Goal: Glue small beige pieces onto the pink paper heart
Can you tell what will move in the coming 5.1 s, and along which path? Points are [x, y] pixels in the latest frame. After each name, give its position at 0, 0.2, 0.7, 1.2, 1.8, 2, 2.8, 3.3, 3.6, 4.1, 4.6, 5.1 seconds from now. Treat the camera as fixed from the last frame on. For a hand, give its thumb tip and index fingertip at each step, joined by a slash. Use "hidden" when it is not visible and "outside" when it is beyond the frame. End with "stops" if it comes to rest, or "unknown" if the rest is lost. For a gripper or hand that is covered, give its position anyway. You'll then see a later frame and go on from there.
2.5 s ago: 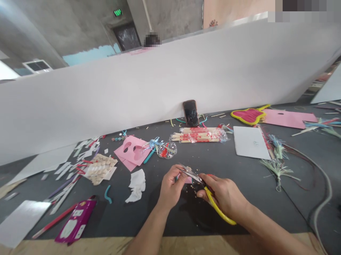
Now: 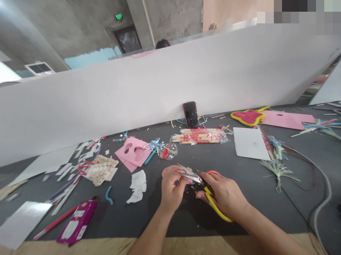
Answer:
thin beige wooden stick: [183, 174] [184, 174] [183, 175] [185, 175] [183, 176] [184, 176] [184, 177] [184, 175] [185, 174] [185, 175] [185, 176] [186, 181]
left hand: [186, 173]/[191, 178] [187, 174]/[191, 182] [187, 174]/[191, 182] [189, 174]/[193, 183] [187, 174]/[192, 182] [189, 175]/[194, 183] [187, 174]/[191, 181] [189, 174]/[194, 184] [189, 174]/[192, 178] [189, 175]/[193, 182] [189, 173]/[193, 180] [191, 178]/[192, 188]
right hand: [197, 192]/[199, 178] [199, 190]/[200, 181] [197, 193]/[200, 175] [200, 191]/[201, 184] [197, 195]/[200, 176] [198, 193]/[199, 178] [197, 198]/[199, 174] [200, 190]/[201, 185] [200, 188]/[201, 181] [200, 190]/[198, 178] [199, 190]/[200, 178] [199, 194]/[198, 181]

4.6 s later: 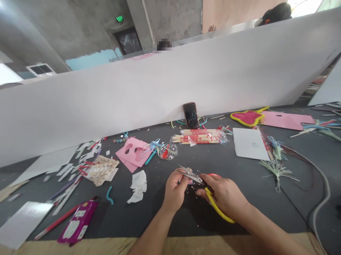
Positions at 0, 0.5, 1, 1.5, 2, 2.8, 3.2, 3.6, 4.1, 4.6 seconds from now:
scissors with red and yellow handles: [206, 188] [208, 191] [206, 187] [207, 189] [206, 187] [208, 189] [210, 181] [217, 170] [219, 169] [215, 178]
thin beige wooden stick: [184, 176] [186, 181] [184, 176] [185, 178] [185, 175] [187, 175] [185, 170] [186, 168] hidden hidden
left hand: [188, 173]/[193, 180] [191, 178]/[191, 188] [187, 175]/[190, 182] [190, 176]/[194, 184] [187, 175]/[191, 180] [189, 177]/[193, 183] [184, 172]/[189, 176] [185, 170]/[187, 170] [188, 132]/[189, 132] [191, 136]/[192, 136]
right hand: [199, 190]/[200, 178] [199, 194]/[198, 181] [197, 197]/[199, 176] [200, 191]/[200, 181] [197, 191]/[200, 180] [200, 189]/[200, 184] [203, 181]/[204, 173] [211, 169]/[212, 164] [215, 168]/[214, 162] [212, 178]/[207, 169]

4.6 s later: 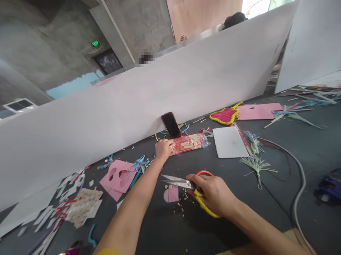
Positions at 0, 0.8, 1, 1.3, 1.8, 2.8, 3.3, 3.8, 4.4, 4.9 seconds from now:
scissors with red and yellow handles: [196, 188] [202, 171] [201, 173] [190, 195] [187, 200] [183, 203] [184, 205] [185, 204] [186, 206] [185, 203]
thin beige wooden stick: hidden hidden [170, 186] [165, 188] [164, 193] [161, 195] [162, 198] [162, 194] stops
left hand: [173, 145]/[175, 145] [178, 187]/[181, 188] [171, 187]/[172, 187] [165, 188]/[169, 189] [166, 193]/[168, 193] [163, 194]/[169, 200] stops
right hand: [192, 189]/[188, 180] [198, 171]/[197, 165] [195, 175]/[196, 162] [186, 200]/[185, 182] [183, 204]/[182, 187] [178, 206]/[182, 191] [179, 210]/[181, 194] [180, 204]/[186, 197] [181, 207]/[184, 197] [180, 206]/[185, 195]

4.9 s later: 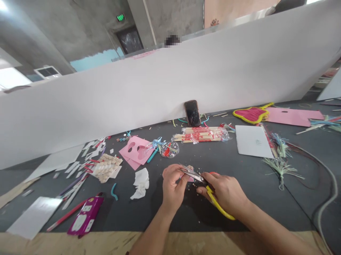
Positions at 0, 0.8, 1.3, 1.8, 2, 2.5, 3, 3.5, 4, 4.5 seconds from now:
scissors with red and yellow handles: [207, 185] [208, 187] [206, 185] [207, 186] [208, 187] [207, 184] [227, 160] stops
thin beige wooden stick: [185, 173] [186, 174] [184, 173] [185, 174] [186, 174] [183, 174] [186, 168] [200, 177] [202, 179] [202, 180]
left hand: [186, 172]/[190, 177] [189, 173]/[192, 180] [186, 172]/[190, 179] [187, 172]/[191, 180] [187, 173]/[192, 179] [185, 171]/[188, 174] [184, 169]/[187, 170] [197, 177]/[200, 178] [200, 180]/[202, 181] [201, 181]/[203, 181]
right hand: [199, 187]/[202, 179] [201, 187]/[202, 181] [198, 189]/[199, 176] [201, 186]/[200, 179] [201, 185]/[201, 180] [198, 193]/[199, 173] [228, 164]/[227, 152] [207, 178]/[205, 178] [203, 180]/[204, 187] [203, 181]/[205, 187]

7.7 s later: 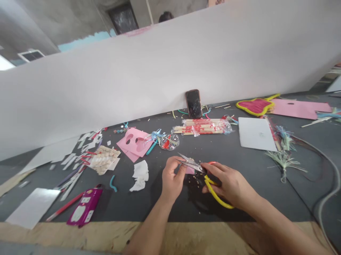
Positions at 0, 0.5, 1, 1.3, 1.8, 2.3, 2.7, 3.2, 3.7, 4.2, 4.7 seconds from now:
scissors with red and yellow handles: [206, 174] [206, 177] [205, 176] [205, 179] [206, 177] [206, 180] [206, 178] [207, 180] [207, 180] [208, 178] [208, 181]
left hand: [185, 163]/[186, 163] [184, 163]/[187, 165] [185, 165]/[187, 168] [186, 164]/[188, 169] [186, 164]/[187, 168] [187, 165]/[189, 171] [187, 165]/[190, 169] [189, 167]/[191, 175] [188, 164]/[192, 170] stops
right hand: [204, 185]/[201, 165] [206, 182]/[199, 166] [201, 188]/[200, 165] [201, 185]/[199, 168] [200, 186]/[201, 166] [202, 187]/[200, 170] [201, 185]/[201, 169] [201, 188]/[200, 171] [200, 185]/[200, 174] [200, 185]/[202, 168] [200, 188]/[201, 171]

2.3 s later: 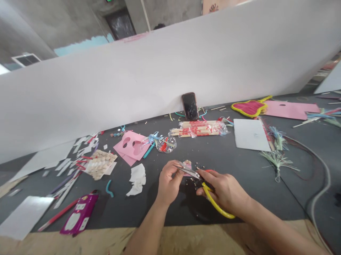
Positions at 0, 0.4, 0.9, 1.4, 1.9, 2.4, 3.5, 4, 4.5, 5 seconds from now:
left hand: [184, 167]/[186, 173] [183, 167]/[187, 171] [185, 169]/[188, 177] [184, 166]/[189, 172] [185, 167]/[189, 174] [186, 170]/[190, 174] [186, 169]/[190, 174] [187, 169]/[190, 175] [186, 169]/[191, 175] [187, 170]/[191, 178]

